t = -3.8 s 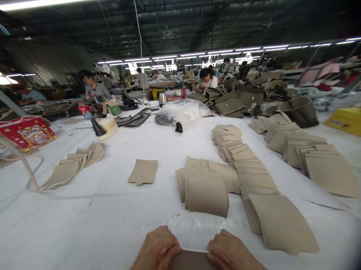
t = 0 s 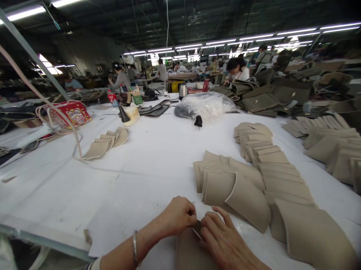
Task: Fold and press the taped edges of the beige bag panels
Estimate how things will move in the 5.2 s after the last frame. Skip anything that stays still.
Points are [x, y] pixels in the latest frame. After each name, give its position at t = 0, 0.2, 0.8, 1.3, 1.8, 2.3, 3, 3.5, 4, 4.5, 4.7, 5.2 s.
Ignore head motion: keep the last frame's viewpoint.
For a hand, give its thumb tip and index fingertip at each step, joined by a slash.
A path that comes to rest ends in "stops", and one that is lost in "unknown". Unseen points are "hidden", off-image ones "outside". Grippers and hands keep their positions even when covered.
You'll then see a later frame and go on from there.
beige bag panel: [193, 251] [188, 249] [188, 255] [191, 252] [191, 251] [192, 252] [197, 258] [202, 263] [208, 261] [209, 262] [210, 263] [209, 259]
left hand: [191, 219]/[194, 224] [186, 214]/[191, 220] [188, 224]/[192, 229] [180, 234]/[185, 233] [184, 229]/[180, 239] [187, 232]/[187, 236] [190, 234]/[189, 244] [198, 234]/[193, 246] [203, 234]/[204, 243] [204, 234]/[206, 243] [207, 237]/[207, 244] [208, 235]/[212, 235]
right hand: [202, 233]/[201, 240] [209, 244]/[208, 253] [200, 237]/[199, 246] [201, 228]/[198, 231] [200, 227]/[200, 232] [203, 231]/[202, 234] [204, 231]/[208, 240] [206, 233]/[211, 241] [212, 235]/[211, 235] [210, 234]/[213, 238] [213, 237]/[218, 241] [220, 235]/[224, 241]

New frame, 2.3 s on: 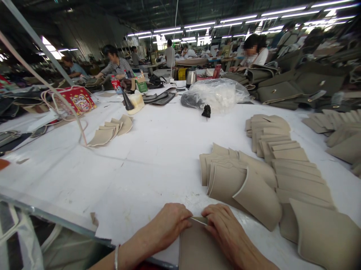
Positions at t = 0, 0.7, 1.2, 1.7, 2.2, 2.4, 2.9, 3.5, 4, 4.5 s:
beige bag panel: [197, 247] [202, 252] [206, 257] [212, 257] [213, 258] [214, 259] [212, 255] [212, 255] [209, 251] [207, 248]
left hand: [191, 224]/[191, 229] [195, 228]/[193, 236] [203, 228]/[198, 239] [208, 229]/[209, 237] [209, 229]/[211, 238] [212, 232]/[212, 239] [214, 230]/[218, 230] [218, 233]/[220, 229] [203, 230]/[208, 229] [195, 228]/[202, 225]
right hand: [208, 225]/[207, 228] [210, 225]/[213, 234] [212, 228]/[217, 236] [218, 230]/[218, 230] [217, 230]/[219, 234] [219, 233]/[224, 236] [227, 231]/[230, 237] [229, 229]/[235, 240] [216, 228]/[214, 232] [210, 232]/[206, 227]

